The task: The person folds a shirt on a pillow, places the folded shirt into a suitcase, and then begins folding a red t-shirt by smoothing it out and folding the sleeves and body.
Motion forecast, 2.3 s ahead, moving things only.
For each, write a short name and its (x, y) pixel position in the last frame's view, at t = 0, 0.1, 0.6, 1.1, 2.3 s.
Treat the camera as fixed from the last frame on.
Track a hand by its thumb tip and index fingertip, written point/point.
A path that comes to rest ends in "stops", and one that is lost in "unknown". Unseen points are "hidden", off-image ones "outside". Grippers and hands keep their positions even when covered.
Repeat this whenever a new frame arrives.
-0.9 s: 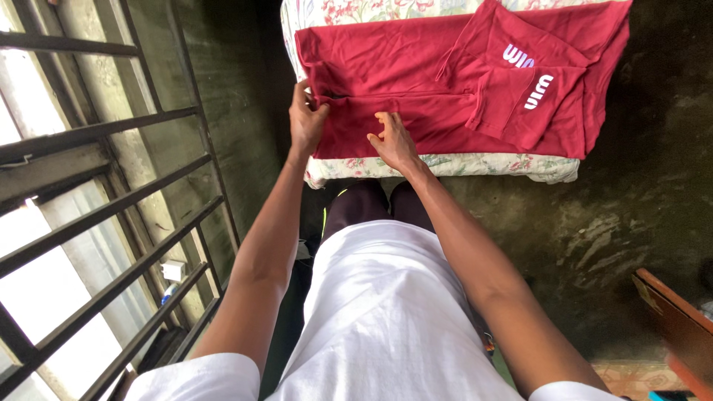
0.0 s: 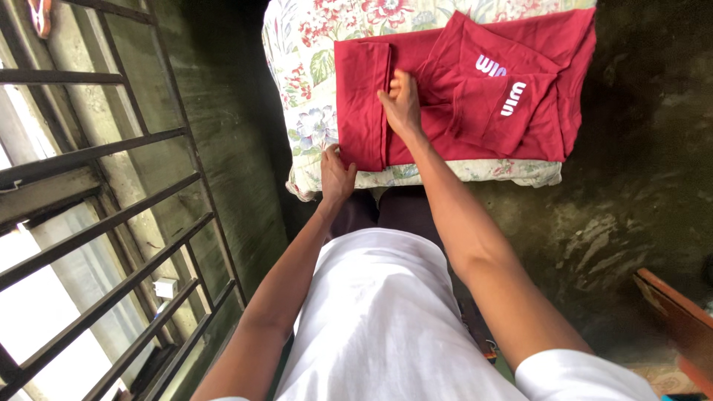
red t-shirt with white lettering: (459, 94) (460, 95) (462, 96) (461, 92) (472, 101)
left hand: (352, 164)/(337, 143) (354, 166)/(338, 147) (362, 166)/(357, 168) (353, 124)/(336, 97) (397, 82)/(394, 95)
right hand: (379, 90)/(395, 71) (376, 76)/(396, 53) (377, 44)/(384, 37) (395, 114)/(411, 104) (400, 118)/(403, 119)

